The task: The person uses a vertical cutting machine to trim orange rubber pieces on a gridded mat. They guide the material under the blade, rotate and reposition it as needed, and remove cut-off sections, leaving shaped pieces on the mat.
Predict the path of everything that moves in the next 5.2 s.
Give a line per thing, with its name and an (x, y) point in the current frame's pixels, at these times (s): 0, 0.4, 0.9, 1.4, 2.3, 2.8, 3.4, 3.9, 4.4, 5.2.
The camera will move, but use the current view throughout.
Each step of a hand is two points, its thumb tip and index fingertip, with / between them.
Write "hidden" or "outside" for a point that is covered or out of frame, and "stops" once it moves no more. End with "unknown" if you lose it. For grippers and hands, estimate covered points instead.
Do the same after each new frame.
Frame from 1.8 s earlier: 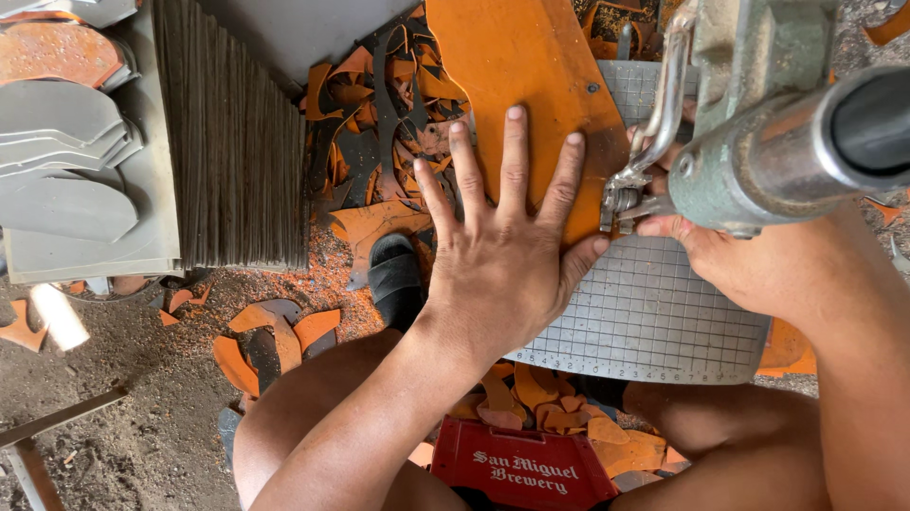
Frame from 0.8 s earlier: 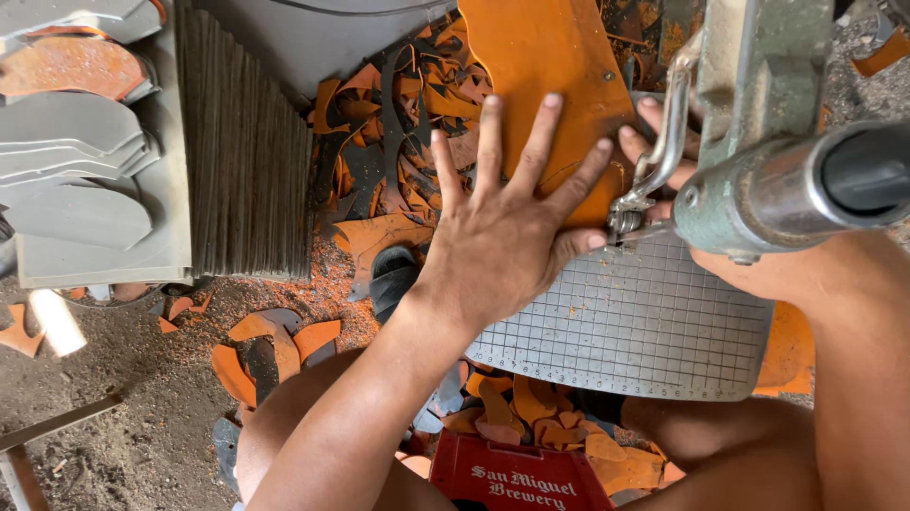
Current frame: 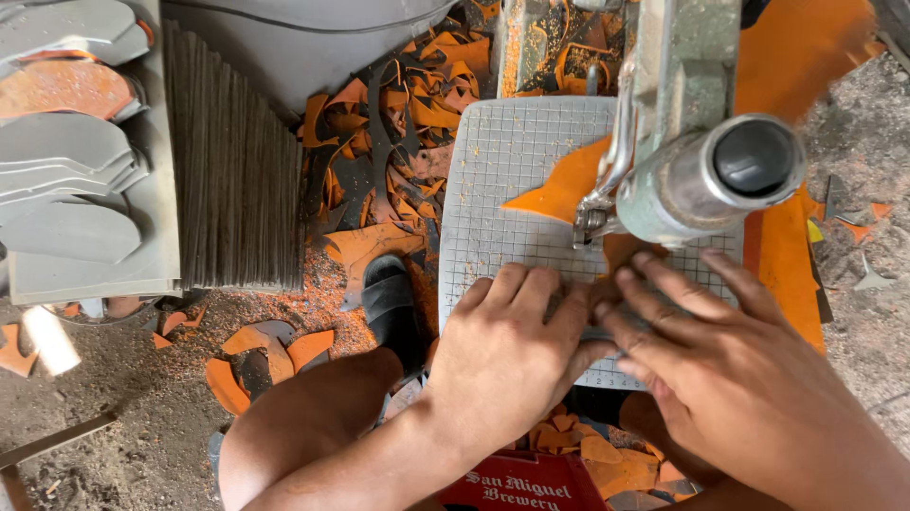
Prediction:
large orange rubber sheet: (746, 99) (771, 225) (722, 262) (715, 273) (717, 303) (688, 327) (645, 351) (626, 359) (600, 377) (496, 319)
left hand: (605, 352)/(580, 296) (574, 314)/(563, 287) (559, 275)/(555, 239) (552, 270)/(549, 237) (549, 224)/(551, 179) (552, 207)/(539, 142) (560, 193)/(545, 116) (548, 226)/(537, 202) (651, 487)/(573, 311) (542, 406)/(512, 277)
right hand: (645, 372)/(622, 312) (697, 287)/(706, 202) (699, 306)/(697, 246) (676, 296)/(690, 227) (666, 350)/(708, 247) (623, 356)/(691, 266) (578, 358)/(676, 280) (594, 342)/(670, 275) (753, 381)/(704, 320) (685, 329)/(666, 312)

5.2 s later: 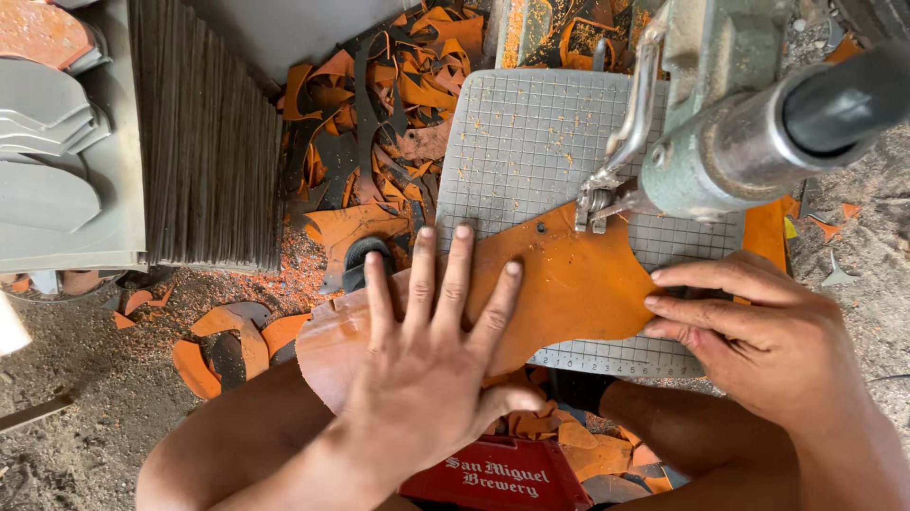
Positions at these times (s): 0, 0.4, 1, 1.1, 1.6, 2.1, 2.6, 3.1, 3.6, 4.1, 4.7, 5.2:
large orange rubber sheet: (491, 305) (490, 297) (484, 282) (484, 279) (478, 248) (477, 226) (477, 199) (479, 165) (508, 117) (561, 76) (607, 63) (621, 50)
left hand: (538, 395)/(510, 262) (549, 358)/(523, 246) (550, 330)/(530, 225) (549, 325)/(532, 221) (545, 304)/(545, 201) (548, 281)/(550, 183) (543, 265)/(549, 164) (538, 241)/(543, 166) (542, 204)/(549, 136) (561, 162)/(567, 92) (580, 135)/(587, 68) (590, 144)/(620, 89)
right hand: (680, 319)/(662, 300) (691, 310)/(671, 287) (677, 285)/(665, 260) (673, 281)/(663, 257) (664, 273)/(657, 256) (653, 263)/(658, 246) (651, 251)/(659, 229) (640, 245)/(657, 225) (628, 244)/(650, 230) (626, 242)/(643, 216) (637, 245)/(644, 213) (639, 241)/(642, 221)

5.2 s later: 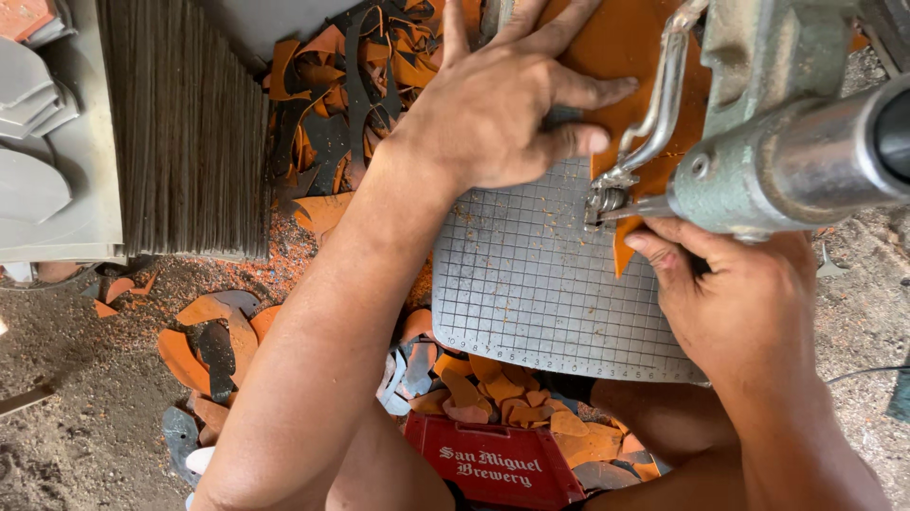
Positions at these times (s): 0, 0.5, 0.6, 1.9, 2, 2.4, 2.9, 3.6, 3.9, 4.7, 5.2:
large orange rubber sheet: (633, 50) (423, 125) (416, 183) (414, 266) (414, 267) (411, 256) (413, 246) (434, 299) (444, 303) (396, 335) (292, 276)
rounded orange rubber offcut: (640, 227) (632, 271) (625, 256) (625, 227) (622, 224) (631, 205) (653, 184) (607, 397) hidden hidden hidden
left hand: (599, 145)/(630, 89) (489, 228)/(449, 166) (489, 276)/(444, 194) (563, 282)/(532, 220) (563, 278)/(531, 216) (564, 262)/(530, 198) (566, 247)/(529, 185) (528, 337)/(536, 258) (529, 353)/(521, 243) (316, 348)/(291, 372) (239, 282)/(258, 301)
right hand: (646, 245)/(650, 224) (639, 308)/(658, 273) (628, 297)/(654, 257) (633, 250)/(653, 226) (635, 247)/(654, 223) (632, 233)/(658, 211) (631, 221)/(674, 179) (633, 370)/(637, 330) (602, 325)/(601, 298) (607, 348)/(609, 309) (661, 315)/(679, 298)

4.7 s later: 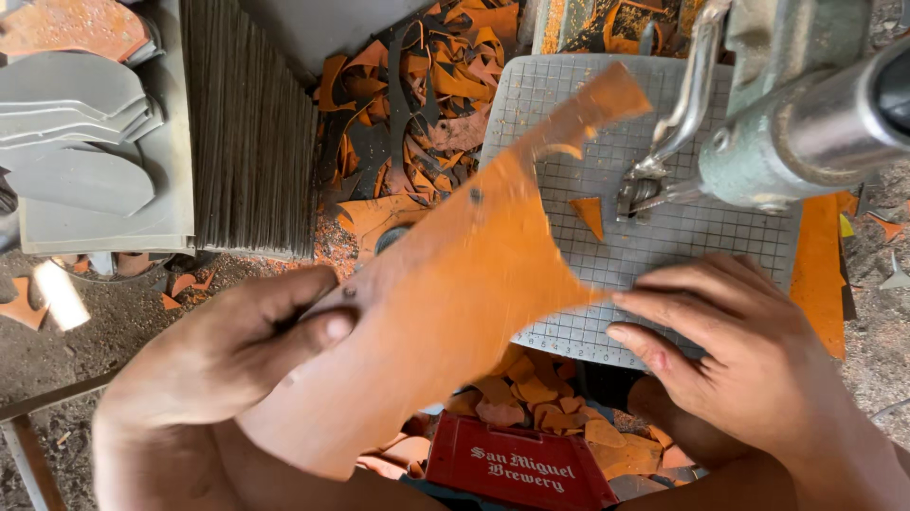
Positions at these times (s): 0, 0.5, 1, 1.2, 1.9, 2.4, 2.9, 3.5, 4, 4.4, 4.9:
large orange rubber sheet: (419, 319) (324, 266) (390, 294) (469, 282) (507, 262) (555, 309) (513, 262) (483, 206) (487, 191) (487, 205) (495, 219)
left hand: (345, 329)/(322, 352) (276, 270)/(293, 289) (352, 275)/(332, 301) (419, 268)/(397, 271) (428, 280)/(409, 287) (488, 328)/(460, 346) (458, 248)/(412, 285) (467, 152)/(408, 159) (478, 131)/(415, 136) (471, 158)/(408, 175) (464, 180)/(403, 214)
right hand: (628, 335)/(629, 296) (684, 303)/(703, 285) (591, 364)/(592, 298) (610, 318)/(614, 274) (674, 289)/(662, 261) (719, 262)/(699, 236) (677, 274)/(681, 248) (634, 286)/(671, 270) (629, 281)/(671, 271) (641, 261)/(679, 252) (661, 228)/(698, 217)

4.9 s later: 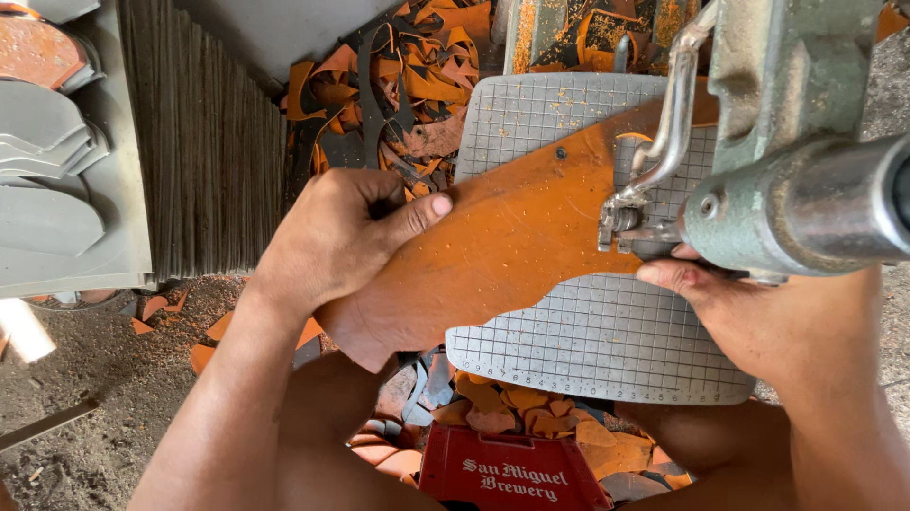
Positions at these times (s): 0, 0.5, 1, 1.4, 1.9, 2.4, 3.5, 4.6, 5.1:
large orange rubber sheet: (481, 248) (500, 271) (523, 312) (537, 329) (603, 362) (631, 357) (654, 322) (669, 291) (672, 259)
left hand: (447, 208)/(383, 242) (430, 249)/(419, 263) (446, 334)/(435, 278) (474, 361)/(450, 299) (617, 459)/(521, 374) (509, 402)/(520, 323) (499, 299)/(511, 247) (507, 279)/(509, 222) (514, 277)/(508, 222)
right hand: (653, 256)/(692, 246) (670, 251)/(718, 217) (705, 221)/(743, 189) (709, 196)/(736, 176) (617, 394)/(639, 336) (584, 459)/(646, 359) (612, 406)/(662, 320) (648, 356)/(682, 265) (659, 337)/(683, 223)

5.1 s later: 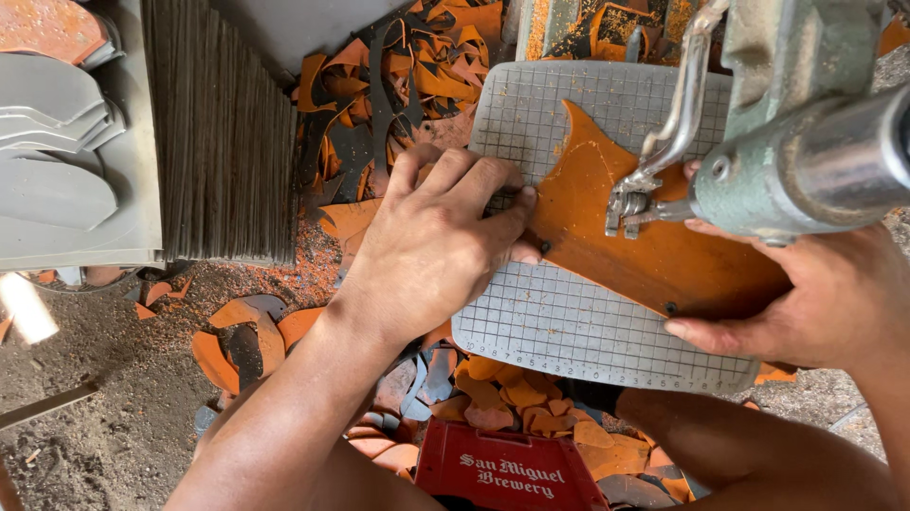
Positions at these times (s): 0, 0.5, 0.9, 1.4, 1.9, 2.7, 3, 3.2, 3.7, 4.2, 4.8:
large orange rubber sheet: (690, 248) (685, 215) (677, 185) (656, 156) (630, 134) (614, 121) (611, 117) (609, 113) (597, 106) (622, 100) (662, 118)
left hand: (530, 261)/(526, 206) (532, 256)/(515, 218) (539, 269)/(511, 215) (547, 275)/(508, 223) (559, 285)/(511, 250) (514, 320)/(510, 283) (517, 291)/(526, 266) (514, 297)/(524, 270) (520, 314)/(527, 264) (515, 325)/(492, 288) (432, 273)/(444, 240)
right hand: (672, 330)/(701, 216) (694, 305)/(709, 152) (705, 268)/(721, 128) (722, 238)/(737, 113) (735, 205)/(745, 96) (729, 129)/(728, 42) (728, 115)/(722, 36) (726, 107)/(714, 36) (699, 144)/(661, 107) (672, 135)/(674, 90) (644, 173)/(657, 109)

